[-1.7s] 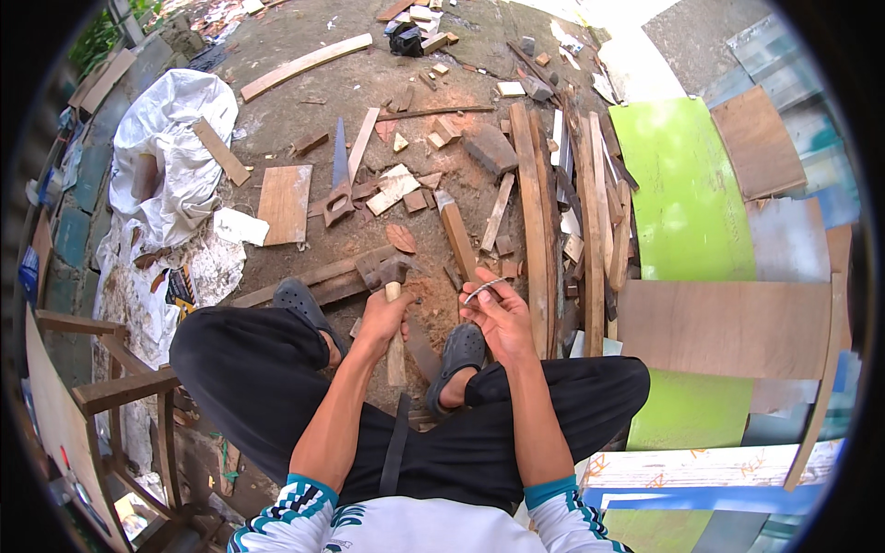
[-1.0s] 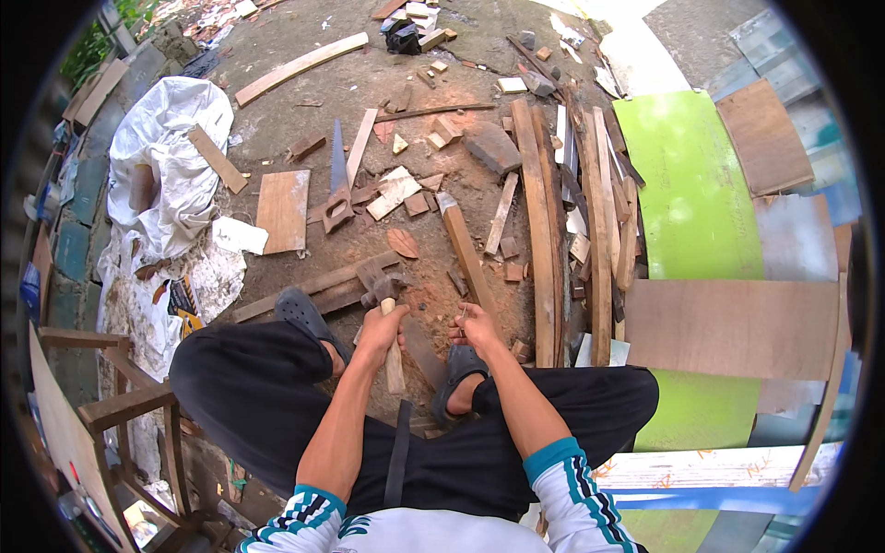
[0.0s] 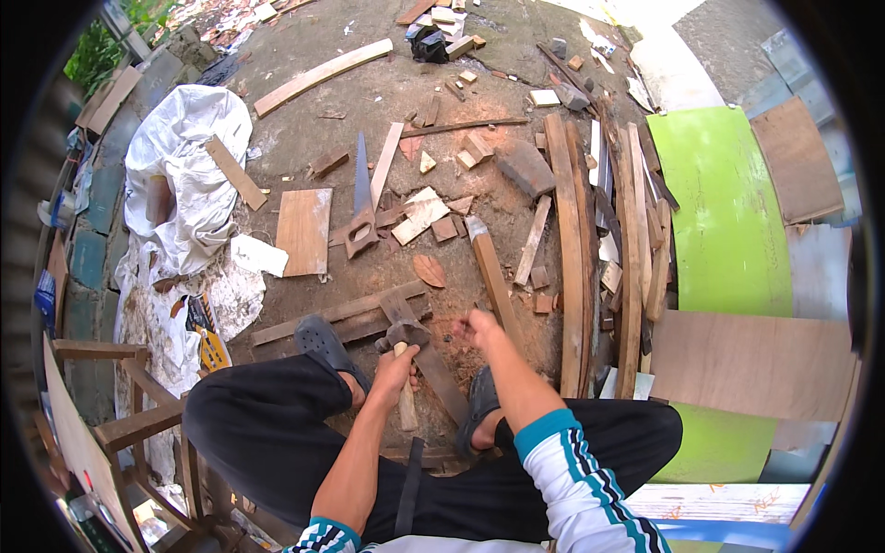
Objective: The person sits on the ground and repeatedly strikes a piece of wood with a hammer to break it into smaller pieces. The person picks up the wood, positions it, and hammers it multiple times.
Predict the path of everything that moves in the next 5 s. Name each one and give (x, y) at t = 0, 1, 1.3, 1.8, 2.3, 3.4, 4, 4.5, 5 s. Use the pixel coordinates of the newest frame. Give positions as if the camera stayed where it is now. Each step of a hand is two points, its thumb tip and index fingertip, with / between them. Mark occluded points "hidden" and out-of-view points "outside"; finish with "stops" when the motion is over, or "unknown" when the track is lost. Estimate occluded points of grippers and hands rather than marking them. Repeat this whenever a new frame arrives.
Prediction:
claw hammer with wooden handle: (402, 365) (455, 371) (481, 381) (471, 390) (472, 389) (475, 391) (473, 388) (486, 381) (482, 365)
small dark wood block: hidden (415, 338) (415, 338) (416, 333) (423, 332) (475, 351) (475, 351) (475, 351) hidden
left hand: (423, 347)/(420, 357) (436, 332)/(439, 338) (457, 361)/(450, 364) (424, 348)/(404, 318) (433, 349)/(413, 322) (390, 308)/(384, 318) (407, 323)/(397, 338) (432, 348)/(391, 357) (427, 336)/(403, 339)
right hand: (471, 308)/(465, 310) (448, 352)/(436, 373) (467, 382)/(469, 397) (460, 397)/(467, 408) (460, 400)/(471, 407) (465, 399)/(471, 410) (464, 399)/(473, 408) (474, 388)/(479, 399) (473, 375)/(478, 383)

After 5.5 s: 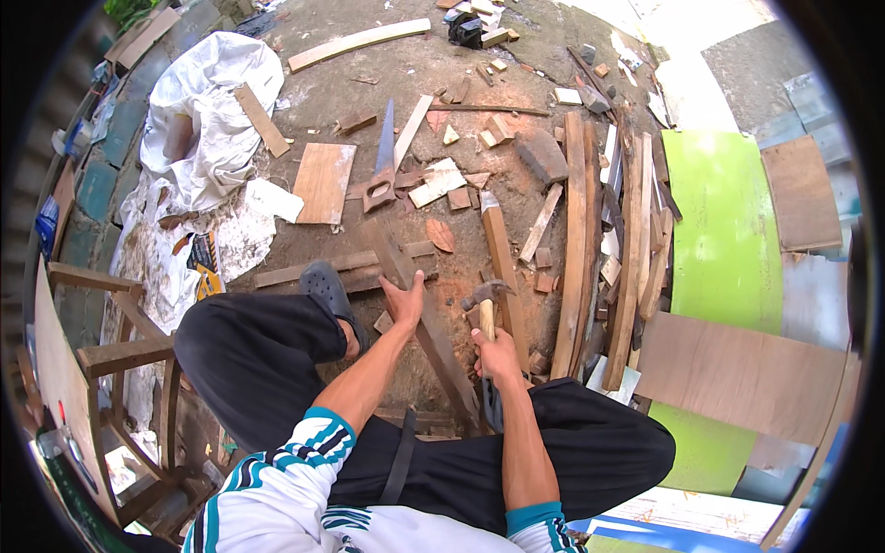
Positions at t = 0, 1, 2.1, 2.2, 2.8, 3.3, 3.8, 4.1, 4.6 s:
claw hammer with wooden handle: (487, 322) (479, 315) (467, 284) (463, 281) (447, 260) (447, 253) (459, 261) (455, 247) (442, 267)
left hand: (423, 271)/(378, 273) (415, 276)/(379, 281) (412, 268)/(401, 278) (408, 264)/(398, 274) (402, 254)/(400, 262) stops
right hand: (476, 330)/(479, 339) (467, 328)/(474, 331) (459, 300)/(471, 293) (457, 297)/(468, 291) (447, 277)/(453, 270) (442, 270)/(451, 261) (448, 278)/(455, 272) (446, 266)/(453, 261) (445, 280)/(451, 275)

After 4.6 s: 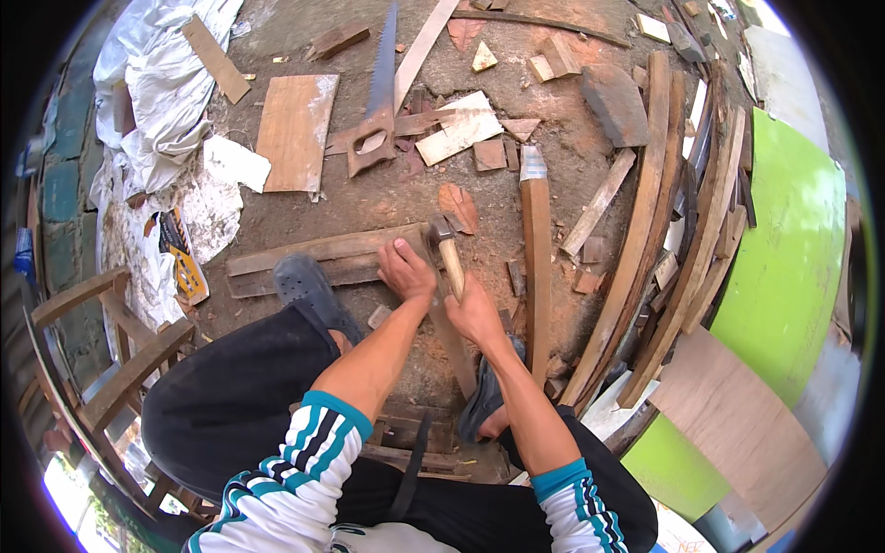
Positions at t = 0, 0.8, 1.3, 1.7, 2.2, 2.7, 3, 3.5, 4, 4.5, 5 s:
claw hammer with wooden handle: (452, 265) (471, 256) (499, 271) (496, 251) (492, 230) (483, 203) (489, 225) (499, 286) (503, 334) (524, 336) (511, 318)
long dark wooden plank: (447, 324) (448, 332) (461, 333) (461, 325) (462, 319) (462, 315) (463, 315) (466, 333) (449, 362) (460, 355) (464, 346)
left hand: (400, 240)/(400, 242) (413, 231)/(394, 235) (418, 228)/(409, 233) (422, 231)/(413, 235) (424, 230)/(412, 234) (422, 235)/(410, 235) (421, 234)/(411, 236) (440, 226)/(408, 229) (409, 259)/(380, 258) (470, 304)/(431, 265) (474, 300)/(445, 265)
right hand: (454, 289)/(464, 275) (462, 285)/(474, 277) (488, 297)/(499, 291) (483, 283)/(496, 273) (481, 262)/(494, 254) (476, 243)/(487, 233) (489, 256)/(492, 253) (486, 310)/(488, 312) (487, 353)/(491, 353) (504, 354)/(507, 353) (492, 339)/(495, 340)

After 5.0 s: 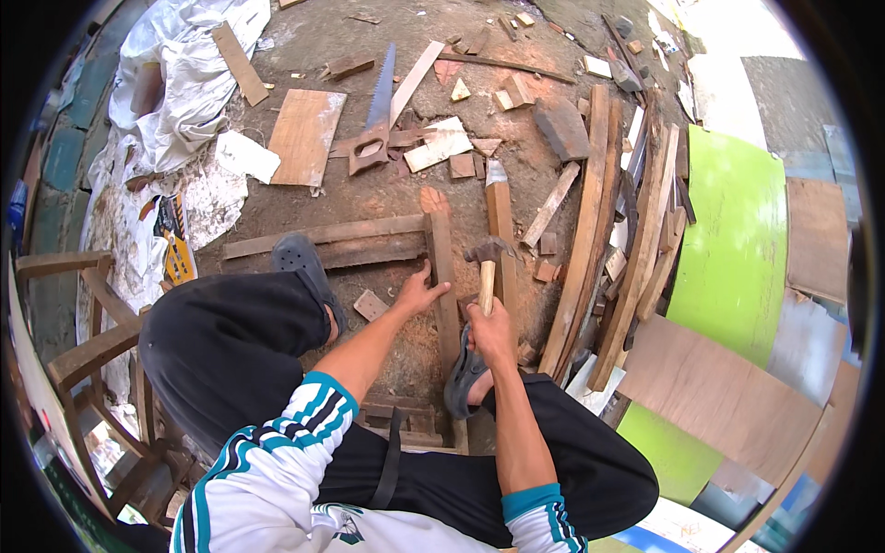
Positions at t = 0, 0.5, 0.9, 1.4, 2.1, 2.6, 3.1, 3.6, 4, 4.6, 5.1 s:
claw hammer with wooden handle: (487, 288) (457, 268) (454, 263) (480, 263) (467, 269) (463, 275) (431, 278) (474, 308) (499, 325) (498, 312) (490, 306)
long dark wooden plank: (447, 318) (449, 319) (451, 291) (451, 291) (451, 291) (451, 291) (451, 291) (448, 305) (451, 316) (455, 316) (448, 312)
left hand: (451, 286)/(424, 261) (441, 288)/(421, 262) (391, 265)/(390, 257) (426, 195)/(418, 202) (416, 183)/(421, 208) (419, 181)/(431, 209) (357, 208)/(380, 223) (436, 272)/(415, 273) (461, 284)/(426, 275) (452, 279)/(437, 284) (441, 280)/(429, 283)
right hand: (472, 307)/(474, 309) (447, 280)/(452, 289) (441, 277)/(445, 282) (459, 274)/(461, 281) (447, 280)/(448, 285) (444, 280)/(448, 286) (415, 287)/(418, 294) (453, 314)/(457, 320) (481, 327)/(478, 331) (480, 315)/(478, 321) (473, 310)/(471, 317)

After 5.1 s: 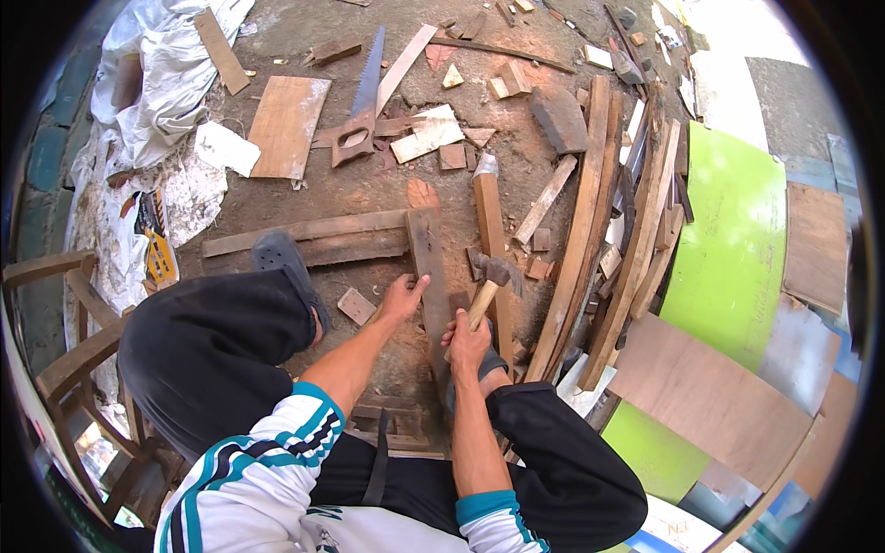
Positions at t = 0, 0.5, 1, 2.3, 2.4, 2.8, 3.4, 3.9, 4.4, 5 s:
claw hammer with wooden handle: (480, 306) (459, 290) (434, 283) (447, 294) (446, 298) (456, 276) (459, 285) (465, 295) (476, 261) (479, 282)
long dark wooden plank: (436, 312) (436, 304) (436, 304) (436, 304) (436, 304) (438, 305) (438, 304) (429, 300) stops
left hand: (428, 276)/(417, 278) (420, 246)/(409, 218) (390, 225)/(412, 208) (391, 227)/(410, 208) (395, 224)/(408, 208) (425, 210)/(409, 206) stops
right hand: (462, 309)/(460, 316) (441, 299)/(441, 307) (417, 274)/(412, 284) (434, 294)/(435, 308) (438, 300)/(446, 312) (468, 289)/(474, 288) (457, 291)/(464, 295) (472, 292)/(479, 289) (486, 275)/(494, 273) (481, 270)/(491, 275)

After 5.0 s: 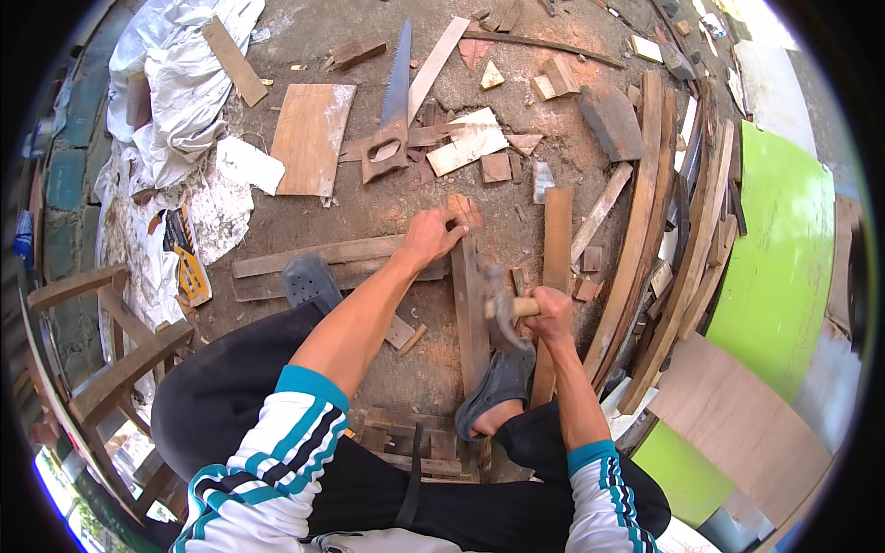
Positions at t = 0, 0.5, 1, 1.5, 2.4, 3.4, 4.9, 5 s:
claw hammer with wooden handle: (523, 307) (529, 309) (505, 300) (504, 280) (526, 347) (520, 359) (487, 352) (485, 350)
long dark wooden plank: (472, 326) (467, 327) (475, 334) (476, 330) (469, 334) (486, 345) (460, 358) (458, 355)
left hand: (465, 228)/(455, 223) (477, 237)/(471, 223) (469, 296)/(467, 233) (461, 299)/(472, 232) (487, 314)/(459, 290) (490, 320)/(456, 287) (473, 327)/(434, 298) (473, 324)/(428, 297)
right hand: (525, 294)/(536, 299) (514, 318)/(517, 319) (491, 305)/(493, 311) (487, 293)/(483, 303) (502, 356)/(503, 365) (497, 368)/(499, 374) (457, 370)/(472, 367) (454, 371)/(469, 367)

